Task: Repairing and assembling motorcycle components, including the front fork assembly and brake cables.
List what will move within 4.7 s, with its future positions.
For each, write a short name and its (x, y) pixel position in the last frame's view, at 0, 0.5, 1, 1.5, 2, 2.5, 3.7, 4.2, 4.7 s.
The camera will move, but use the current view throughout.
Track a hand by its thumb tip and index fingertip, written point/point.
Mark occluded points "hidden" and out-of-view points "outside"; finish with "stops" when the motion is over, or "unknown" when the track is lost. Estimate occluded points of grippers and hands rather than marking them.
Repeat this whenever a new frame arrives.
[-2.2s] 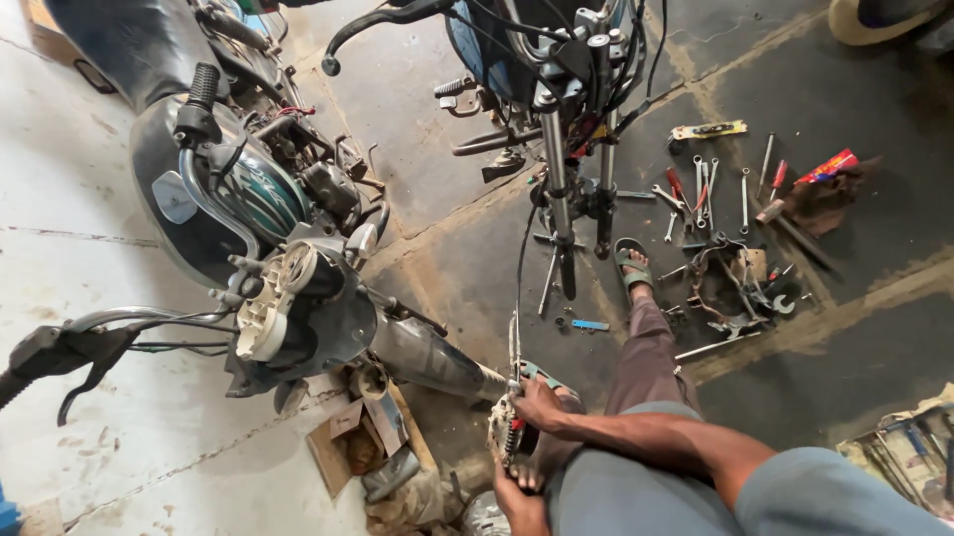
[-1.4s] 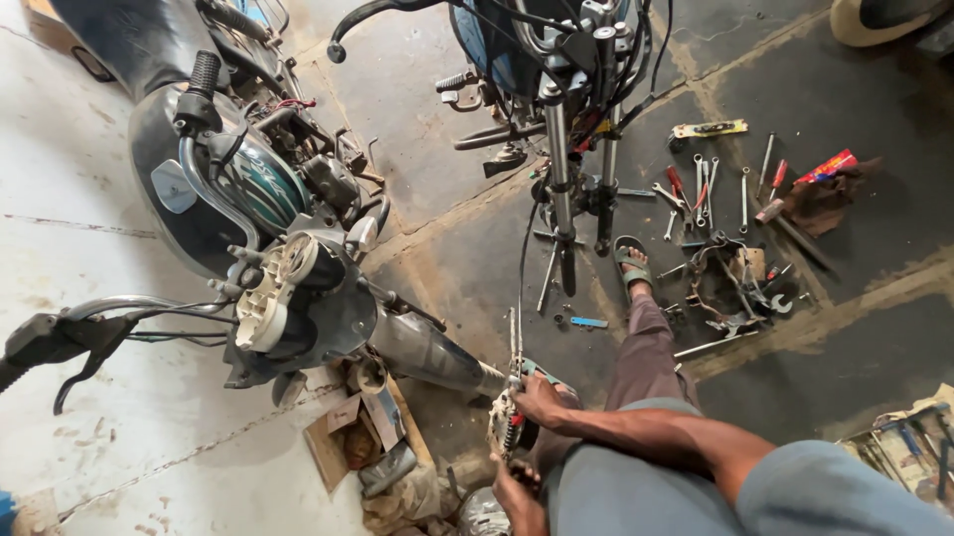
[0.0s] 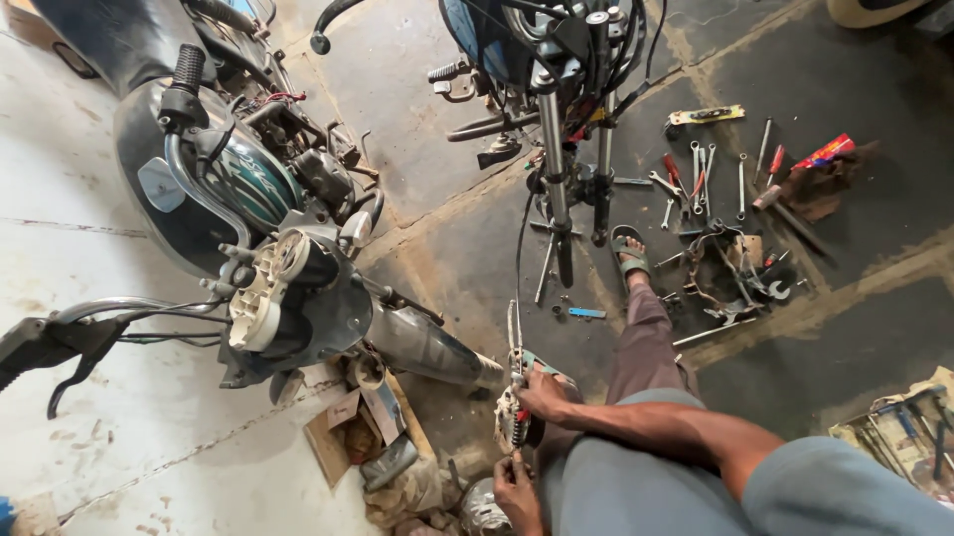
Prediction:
left hand: (514, 452)/(522, 460) (510, 455)/(518, 460) (507, 459)/(518, 465) (507, 460)/(517, 466) (503, 460)/(517, 470) (498, 461)/(516, 471) (504, 463)/(518, 472) (502, 463)/(518, 472) (489, 470)/(514, 483)

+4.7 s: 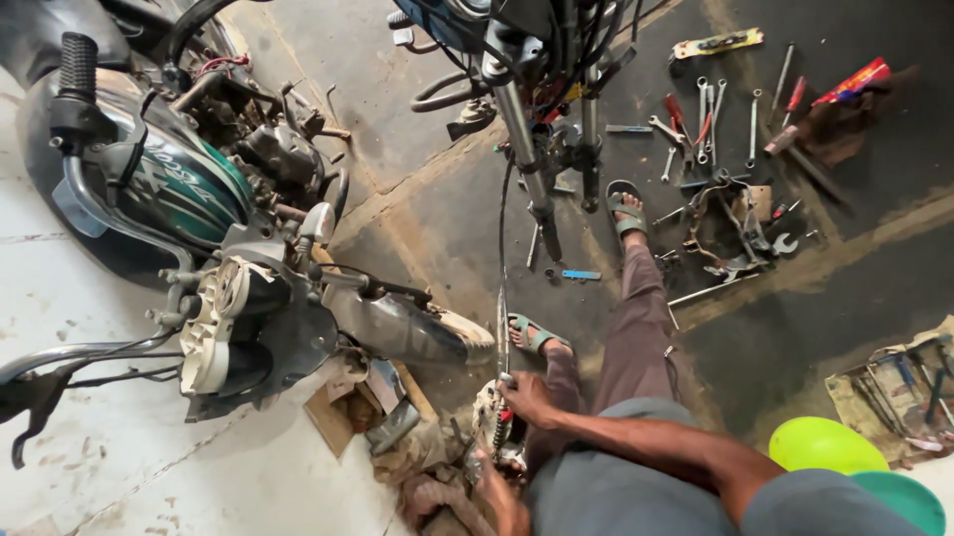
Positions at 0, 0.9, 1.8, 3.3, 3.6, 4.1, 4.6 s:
round metal drum brake plate with spring: (495, 418) (555, 388) (581, 370) (629, 345) stops
silver ring spanner: (505, 377) (538, 332) (567, 329) (685, 340) (681, 336) (678, 329) (712, 330)
small red plastic clip: (505, 415) (557, 368) hidden (620, 313) stops
left hand: (475, 454)/(500, 466) (573, 428)/(525, 341) (599, 398)/(553, 324) (655, 361)/(599, 315) stops
right hand: (497, 382)/(504, 382) (532, 348)/(540, 351) (565, 339)/(588, 344) (654, 327)/(657, 310) stops

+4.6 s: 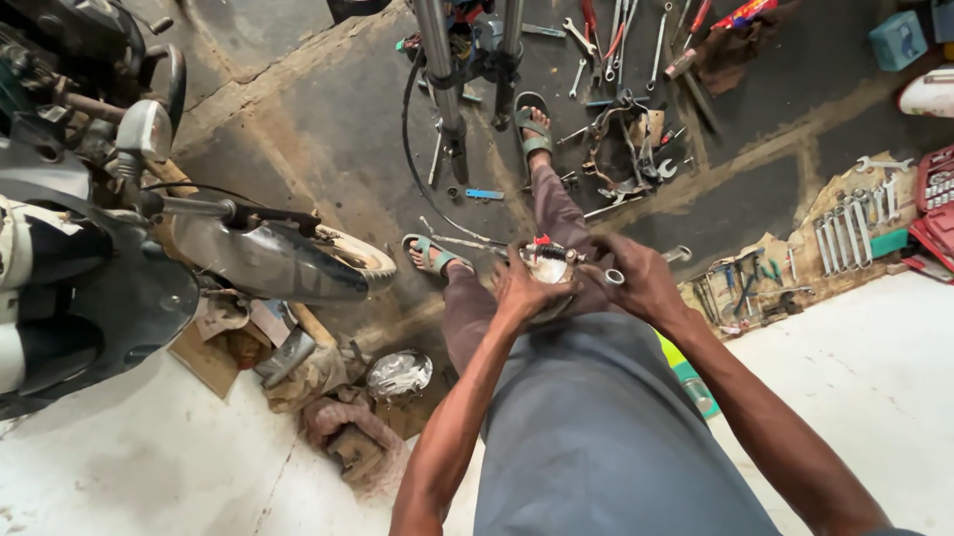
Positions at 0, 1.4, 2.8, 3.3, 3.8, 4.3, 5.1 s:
small red plastic clip: (543, 240) hidden (466, 177) stops
left hand: (579, 292)/(515, 243) (580, 292)/(518, 243) (571, 284)/(513, 243) (568, 281)/(510, 244) (559, 273)/(506, 246) (565, 278)/(507, 245) (565, 283)/(506, 248)
right hand: (584, 268)/(590, 246) (584, 266)/(586, 253) (577, 257)/(579, 244) (575, 257)/(576, 241) (574, 256)/(577, 243) (572, 251)/(576, 240) (574, 260)/(574, 237)

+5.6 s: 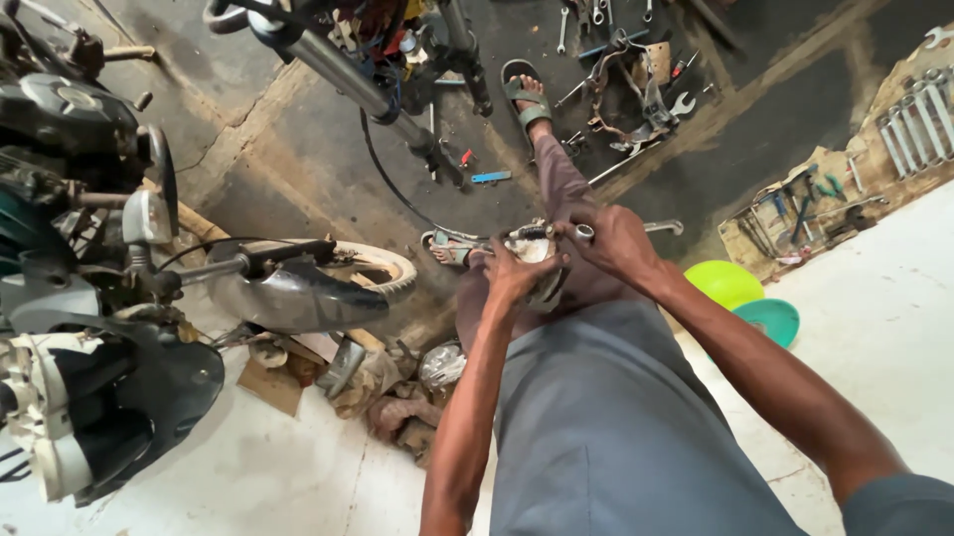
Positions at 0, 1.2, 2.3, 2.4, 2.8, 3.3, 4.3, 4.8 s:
round metal drum brake plate with spring: (532, 253) (537, 247) (486, 267) (482, 271) (475, 249) (469, 226) (560, 180) (580, 164)
black brake cable: (389, 185) (412, 200) (442, 146) (442, 145) (427, 135) (411, 125) (461, 158) (466, 152)
silver ring spanner: (632, 229) (631, 238) (619, 257) (615, 257) (605, 229) (594, 237) stops
left hand: (564, 262)/(502, 234) (566, 255)/(512, 231) (505, 299)/(476, 256) (496, 305)/(469, 262) unknown
right hand: (561, 233)/(566, 220) (576, 235)/(575, 216) (617, 225)/(624, 233) (616, 225)/(622, 235) (611, 184)/(611, 196) (627, 187)/(628, 196) (582, 174)/(586, 165) (607, 155)/(612, 144)

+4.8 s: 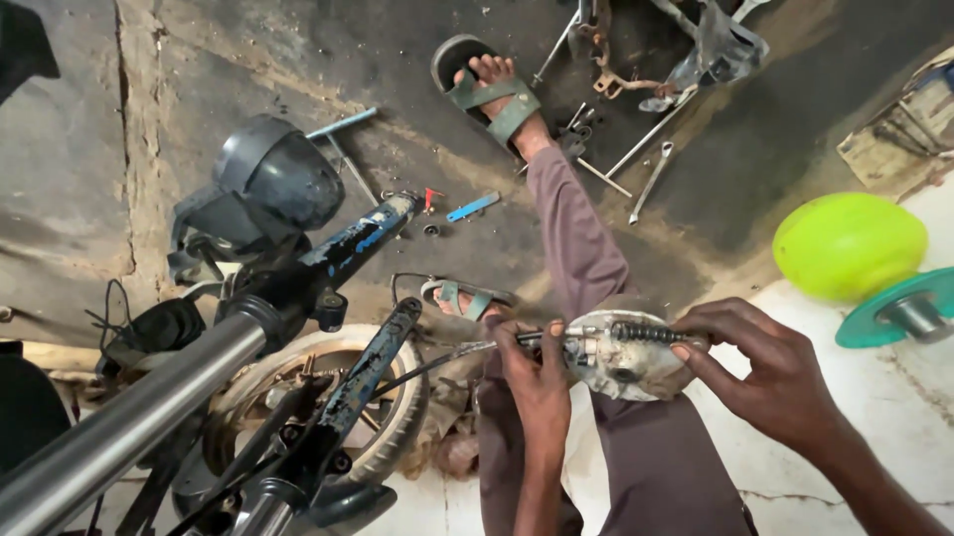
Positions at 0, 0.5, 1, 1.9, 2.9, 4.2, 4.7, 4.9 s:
round metal drum brake plate with spring: (629, 354) (627, 340) (689, 351) (704, 263) (671, 205) (694, 66) outside outside
black brake cable: (432, 365) (427, 364) (453, 361) (464, 365) (475, 361) (456, 343) (439, 342) (434, 350)
left hand: (558, 325)/(534, 329) (568, 325)/(529, 327) (611, 303)/(569, 306) (594, 304)/(590, 298) (647, 283)/(681, 241) (548, 294)/(554, 269) (505, 271)/(504, 258) (501, 267)/(498, 256)
right hand: (680, 348)/(686, 323) (686, 343)/(685, 310) (763, 340)/(765, 312) (754, 313)/(751, 288) (746, 244)/(726, 215) (722, 104)/(735, 82) outside outside

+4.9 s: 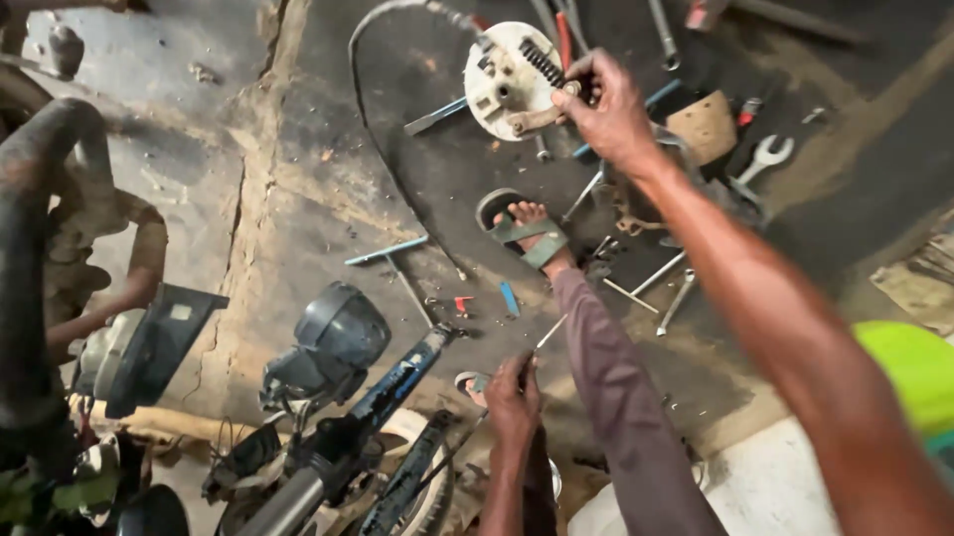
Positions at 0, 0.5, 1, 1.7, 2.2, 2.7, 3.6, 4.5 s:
round metal drum brake plate with spring: (514, 82) (531, 98) (508, 99) (508, 99) (508, 99) (508, 99) hidden hidden
black brake cable: (465, 436) (482, 450) (483, 471) (410, 504) (287, 535) (263, 514) (328, 434) (322, 364)
left hand: (533, 365)/(530, 354) (567, 371)/(563, 361) (614, 431)/(612, 420) (475, 483)/(459, 453) (316, 473)/(322, 465) outside/(268, 535) (307, 410)/(311, 394) (317, 371)/(318, 354)
right hand: (555, 102)/(568, 89) (569, 108)/(581, 98) (626, 246)/(606, 232) outside outside outside (422, 454)/(421, 429) outside

